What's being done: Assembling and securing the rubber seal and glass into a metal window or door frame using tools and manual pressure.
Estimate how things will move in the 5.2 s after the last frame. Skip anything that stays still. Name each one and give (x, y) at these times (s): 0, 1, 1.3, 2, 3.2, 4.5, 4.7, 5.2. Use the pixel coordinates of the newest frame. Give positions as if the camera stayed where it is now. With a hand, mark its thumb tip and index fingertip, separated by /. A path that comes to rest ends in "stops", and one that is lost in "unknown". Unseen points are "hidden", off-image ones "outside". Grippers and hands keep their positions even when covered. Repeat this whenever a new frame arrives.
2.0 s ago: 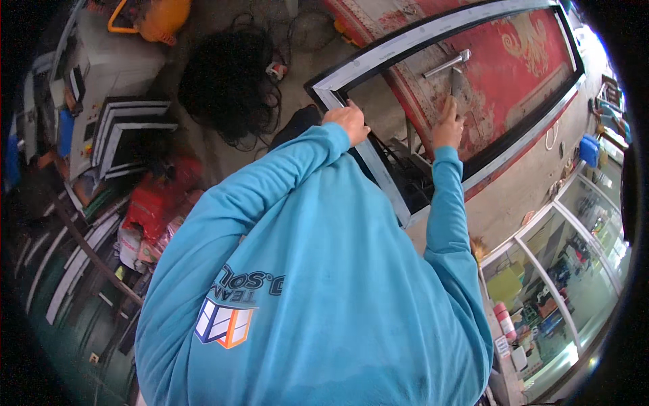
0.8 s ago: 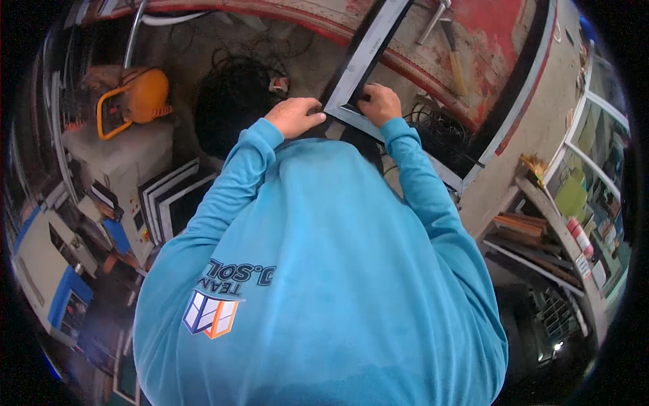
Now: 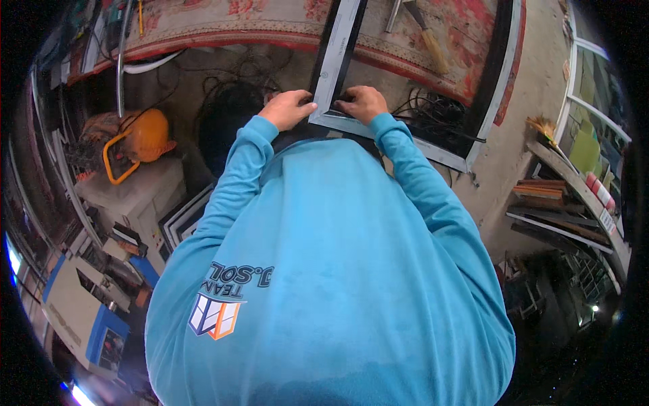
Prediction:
rectangular metal window frame: (337, 56) (333, 54) (336, 42) (334, 32) outside outside outside outside
left hand: (314, 105)/(306, 95) (313, 105)/(305, 95) (333, 93)/(329, 83) (336, 93)/(343, 97) (344, 102)/(341, 98) (361, 113)/(358, 102) (364, 114)/(360, 103) (366, 111)/(364, 102)
right hand: (341, 102)/(347, 96) (345, 104)/(352, 93) (350, 108)/(359, 99) (357, 109)/(364, 104) (353, 108)/(358, 103) (365, 111)/(370, 103) (366, 114)/(370, 104) (371, 111)/(374, 102)

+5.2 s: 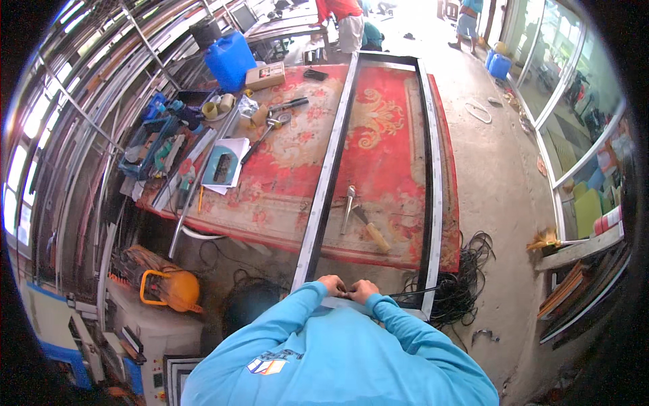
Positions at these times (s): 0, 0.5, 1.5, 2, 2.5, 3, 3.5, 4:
rectangular metal window frame: (333, 162) (330, 167) (321, 210) (315, 233) (314, 239) stops
black rubber seal strip: (401, 294) (404, 291) (407, 296) (408, 296) (410, 299) (414, 300) (410, 299) (385, 303)
left hand: (344, 296)/(344, 291) (346, 296)/(345, 291) (356, 295)/(357, 286) (355, 295)/(356, 288) (359, 299)/(359, 292) (360, 299)/(364, 293) (358, 300)/(359, 289) (359, 303)/(357, 293)
right hand: (347, 296)/(351, 290) (351, 296)/(357, 290) (362, 294)/(363, 290) (366, 295)/(372, 292) (368, 296)/(373, 293) (379, 301)/(380, 297) (370, 302)/(372, 297) (368, 265)/(373, 262)

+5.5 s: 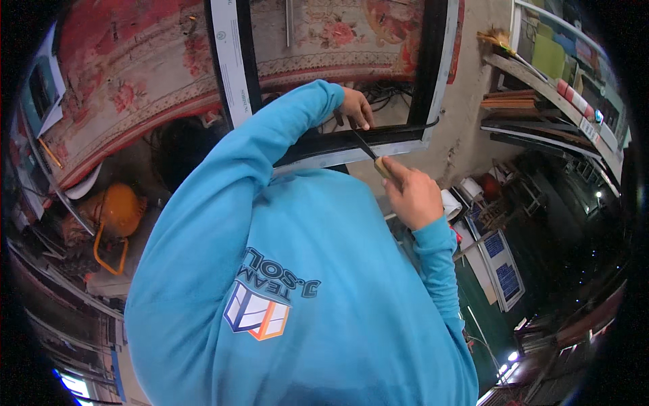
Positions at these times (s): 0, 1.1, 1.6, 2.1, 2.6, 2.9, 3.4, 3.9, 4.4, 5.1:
rectangular metal window frame: (231, 61) (221, 67) (218, 68) (218, 63) (222, 55) (222, 55) (222, 55) (216, 57) (198, 36) (193, 31)
wooden-handled chisel: (378, 162) (373, 152) (371, 152) (371, 152) (370, 151) (378, 156) (409, 101) (387, 91) (379, 85) (374, 86)
black rubber seal strip: (396, 128) (401, 135) (402, 136) (404, 134) (405, 119) (440, 95) (419, 104) (388, 102) stops
left hand: (368, 129)/(371, 126) (370, 143)/(373, 140) (370, 141)/(371, 138) (373, 145)/(372, 138) (391, 113)/(383, 113) (435, 95)/(428, 90) (382, 116)/(375, 112) (338, 127)/(335, 115) (319, 120)/(322, 108) (324, 115)/(322, 103)
right hand: (389, 184)/(388, 159) (381, 181)/(381, 157) (379, 179)/(376, 157) (377, 177)/(374, 156) (375, 169)/(371, 154) (388, 176)/(384, 156) (393, 120)/(401, 110) (380, 104)/(389, 101) (373, 100)/(382, 97) (371, 104)/(380, 97)

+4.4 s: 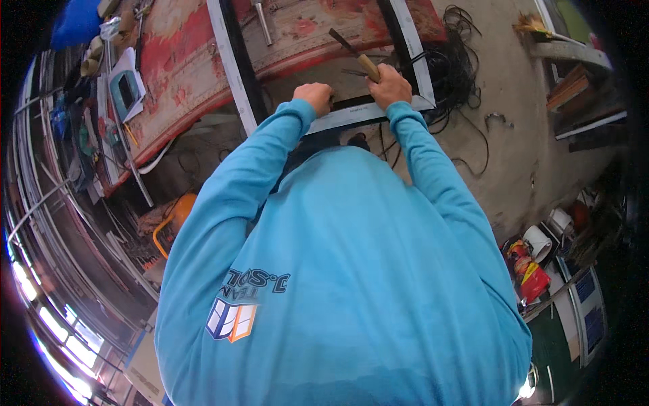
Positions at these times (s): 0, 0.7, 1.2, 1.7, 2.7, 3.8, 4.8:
rectangular metal window frame: (230, 61) (226, 58) (229, 56) (232, 51) (228, 14) outside outside
wooden-handled chisel: (363, 60) (359, 61) (359, 61) (361, 62) (446, 62) (321, 53) (192, 82)
left hand: (323, 107)/(327, 98) (328, 103)/(328, 94) (336, 109)/(330, 97) (338, 112)/(341, 99) (342, 110)/(331, 106) (341, 70)/(342, 67) (212, 84)/(198, 88)
right hand: (368, 77)/(378, 75) (367, 82)/(375, 75) (368, 82)/(378, 75) (372, 83)/(381, 76) (431, 82)/(439, 86) (372, 121)/(367, 94) (411, 75)/(428, 53)

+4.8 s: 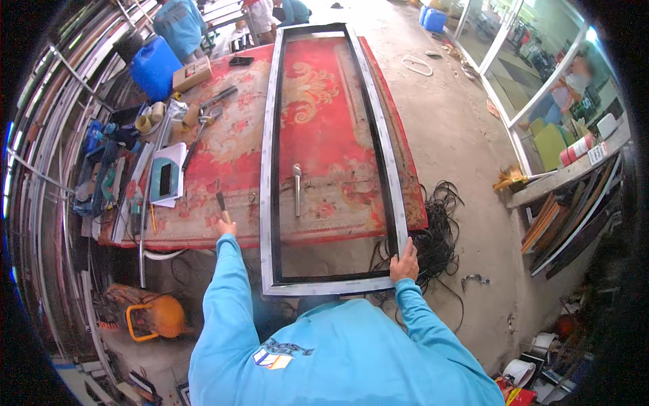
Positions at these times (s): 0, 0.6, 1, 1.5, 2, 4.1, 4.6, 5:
rectangular metal window frame: (270, 147) (268, 152) (268, 151) (269, 151) (269, 152) (268, 165) (269, 173) (267, 181)
left hand: (237, 221)/(224, 218) (276, 251)/(257, 238) stops

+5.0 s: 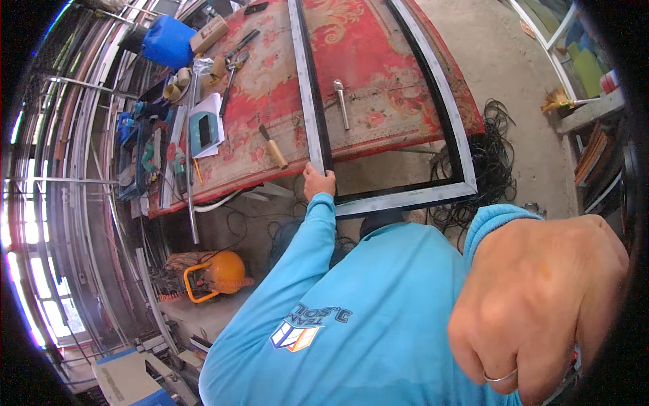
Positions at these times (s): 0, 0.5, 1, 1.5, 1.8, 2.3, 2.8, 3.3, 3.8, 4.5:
rectangular metal window frame: (308, 101) (308, 101) (309, 105) (310, 106) (310, 108) (310, 106) (310, 107) (310, 108) (310, 111) (313, 121)

